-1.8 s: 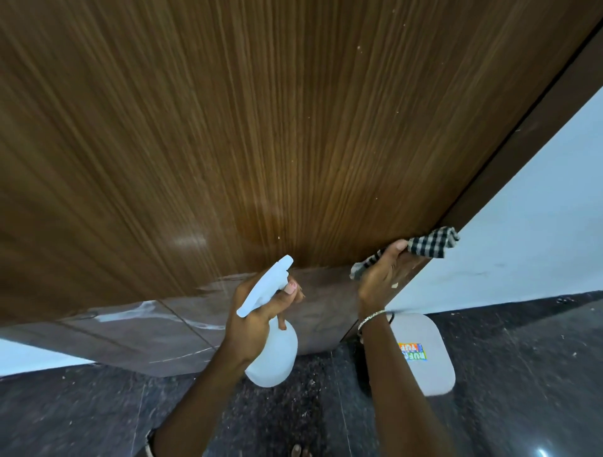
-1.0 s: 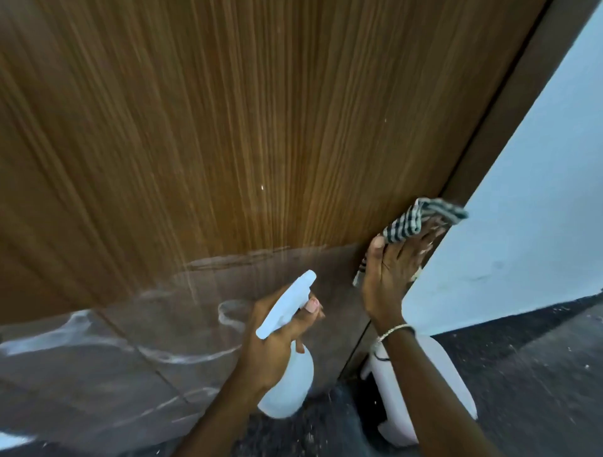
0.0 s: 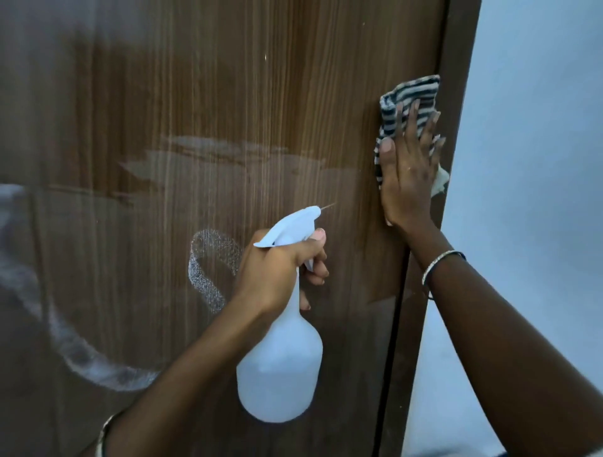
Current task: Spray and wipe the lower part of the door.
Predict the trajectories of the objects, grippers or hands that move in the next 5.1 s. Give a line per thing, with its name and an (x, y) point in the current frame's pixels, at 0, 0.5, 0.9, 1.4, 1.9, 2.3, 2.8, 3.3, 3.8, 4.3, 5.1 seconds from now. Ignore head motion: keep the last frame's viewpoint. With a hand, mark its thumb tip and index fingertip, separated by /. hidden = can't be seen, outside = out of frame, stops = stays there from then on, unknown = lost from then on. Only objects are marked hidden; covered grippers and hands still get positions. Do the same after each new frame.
white spray bottle: (284, 330) (260, 351) (245, 345) (239, 355) (222, 370) (183, 396) (152, 411) outside outside outside outside
black-and-white checked cloth: (411, 132) (400, 207) (387, 122) (361, 139) (324, 194) (291, 136) (262, 66) (205, 87) (132, 206) (89, 208) (49, 233)
left hand: (320, 233)/(321, 262) (292, 237)/(288, 279) (268, 228)/(270, 256) (252, 244)/(250, 259) (230, 252)/(234, 280) (195, 260)/(199, 265) (171, 269)/(178, 272) (114, 286)/(108, 303) (58, 309)/(62, 317) outside outside
right hand: (390, 142)/(407, 113) (375, 205)/(390, 178) (353, 127)/(365, 90) (323, 157)/(325, 115) (290, 221)/(288, 180) (244, 159)/(248, 108) (212, 90)/(205, 31) (159, 131)/(134, 68) (90, 258)/(48, 213) (35, 259)/(0, 203) outside

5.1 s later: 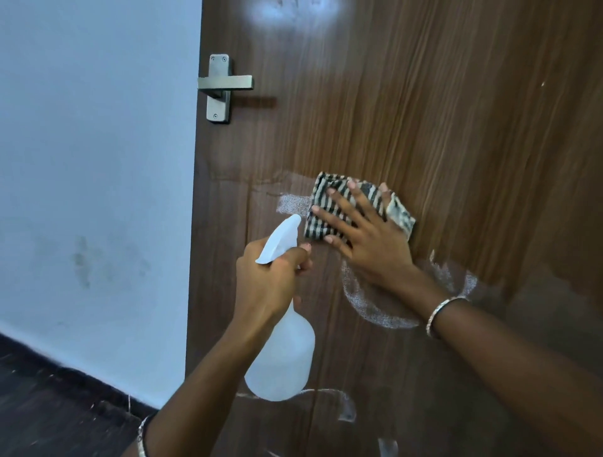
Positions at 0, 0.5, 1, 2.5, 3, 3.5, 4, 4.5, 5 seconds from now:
white spray bottle: (285, 320) (249, 309) (232, 300) (186, 299) (164, 308) (167, 315) (182, 318) (184, 314) (208, 325)
black-and-white checked cloth: (358, 209) (390, 174) (364, 189) (218, 148) (250, 197) (291, 203) (213, 184) (326, 208) (258, 192)
left hand: (304, 241)/(299, 244) (268, 243)/(258, 240) (240, 235)/(234, 239) (200, 226)/(199, 237) (169, 231)/(172, 234) (173, 238)/(176, 244) (196, 247)/(192, 246) (201, 250)/(194, 246) (220, 260)/(216, 256)
right hand: (330, 231)/(322, 200) (355, 189)/(360, 155) (336, 212)/(333, 178) (198, 172)/(185, 151) (228, 217)/(219, 189) (272, 227)/(263, 197) (194, 205)/(179, 185) (302, 230)/(296, 199) (241, 219)/(228, 196)

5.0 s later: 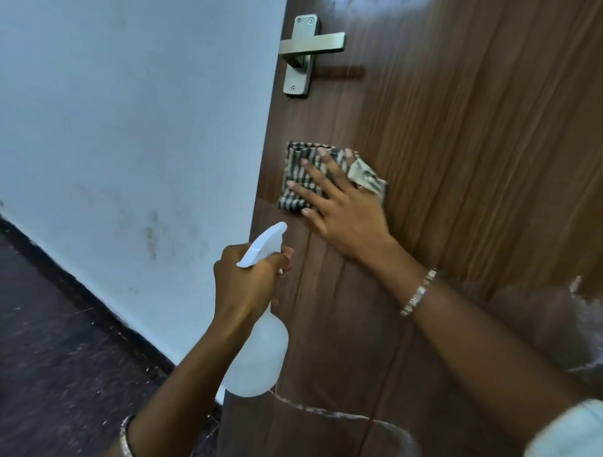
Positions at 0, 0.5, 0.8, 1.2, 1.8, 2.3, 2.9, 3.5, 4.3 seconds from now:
white spray bottle: (261, 322) (285, 326) (309, 331) (339, 333) (378, 353) (409, 370) (486, 408) (563, 428) outside
black-and-white checked cloth: (330, 177) (430, 199) (410, 200) (494, 221) outside outside outside outside outside
left hand: (281, 250)/(276, 245) (314, 255)/(301, 249) (332, 261)/(320, 251) (365, 266)/(358, 263) (408, 285)/(421, 285) (442, 303)/(459, 304) (531, 332)/(536, 327) outside outside
right hand: (307, 206)/(296, 179) (387, 225)/(383, 187) (378, 228)/(370, 192) (434, 240)/(439, 201) outside outside outside outside outside

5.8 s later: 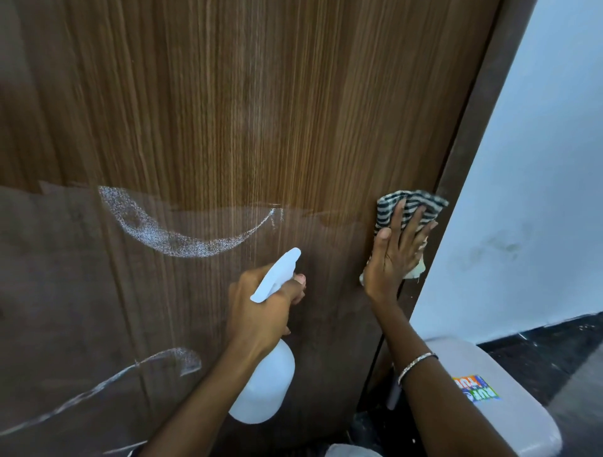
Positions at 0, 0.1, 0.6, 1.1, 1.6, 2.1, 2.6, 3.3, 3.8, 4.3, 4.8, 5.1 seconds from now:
white spray bottle: (269, 347) (264, 348) (245, 353) (227, 348) (197, 369) (171, 362) (137, 378) (79, 404) (49, 414) outside outside outside
black-and-white checked cloth: (403, 229) (411, 211) (356, 244) (349, 216) (326, 168) (277, 134) (232, 119) (180, 154) (122, 99) (71, 81) (45, 138) (73, 184)
left hand: (295, 273)/(294, 278) (291, 273)/(290, 283) (263, 275)/(260, 276) (241, 269)/(242, 270) (210, 284)/(209, 282) (182, 277)/(179, 272) (144, 283)/(135, 278) (85, 301)/(71, 297) (50, 305)/(32, 301) outside outside outside
right hand: (390, 230)/(408, 206) (392, 209)/(412, 184) (334, 251)/(346, 222) (322, 230)/(331, 198) (292, 184)/(303, 146) (236, 163)/(236, 116) (189, 151)/(183, 100) (135, 193)/(124, 139) (69, 134)/(44, 66) (14, 122)/outside (6, 187)/outside (25, 225)/outside

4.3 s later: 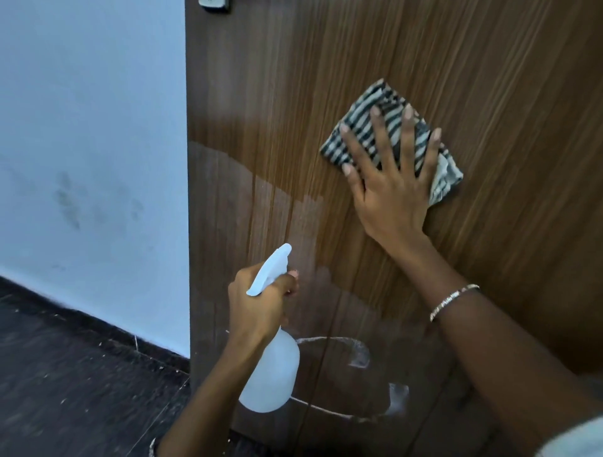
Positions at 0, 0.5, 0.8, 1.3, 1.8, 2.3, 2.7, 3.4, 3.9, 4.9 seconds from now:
white spray bottle: (273, 337) (255, 341) (243, 336) (221, 327) (200, 340) (167, 353) (151, 338) (138, 343) (137, 348) (171, 368)
black-and-white checked cloth: (390, 143) (359, 173) (358, 202) (315, 133) (294, 116) (253, 178) (236, 248) (211, 246) (204, 204) (231, 247)
left hand: (290, 269)/(273, 261) (275, 268)/(262, 264) (258, 263)/(244, 262) (232, 255)/(217, 250) (215, 265)/(203, 259) (188, 273)/(180, 268) (167, 265)/(169, 265) (156, 269)/(152, 266) (155, 275)/(149, 275) (188, 302)/(187, 317)
right hand: (351, 163)/(355, 123) (327, 197)/(323, 158) (323, 220)/(324, 184) (283, 158)/(278, 117) (265, 144)/(255, 105) (234, 201)/(215, 171) (228, 265)/(204, 243) (199, 268)/(181, 248) (195, 225)/(170, 197) (213, 265)/(194, 240)

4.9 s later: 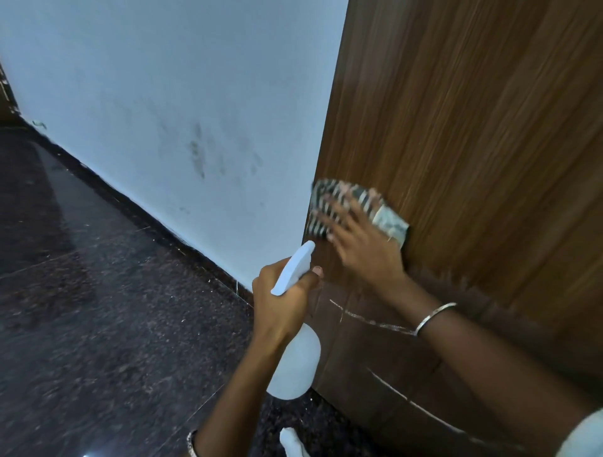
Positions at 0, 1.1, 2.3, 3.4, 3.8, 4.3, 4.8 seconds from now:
white spray bottle: (296, 330) (307, 347) (309, 345) (371, 345) (383, 352) (402, 364) (411, 367)
black-and-white checked cloth: (355, 213) (406, 308) (354, 237) outside (507, 314) (481, 349) (597, 294)
left hand: (318, 266)/(312, 280) (330, 287)/(324, 305) (331, 287)/(329, 288) (403, 291)/(395, 283) (415, 300)/(410, 291) (433, 311)/(437, 306) (444, 323)/(444, 316)
right hand: (332, 230)/(319, 200) (393, 323)/(376, 296) (335, 256)/(326, 224) (529, 230)/(558, 186) (472, 325)/(462, 292) (460, 357)/(448, 326) (520, 301)/(549, 268)

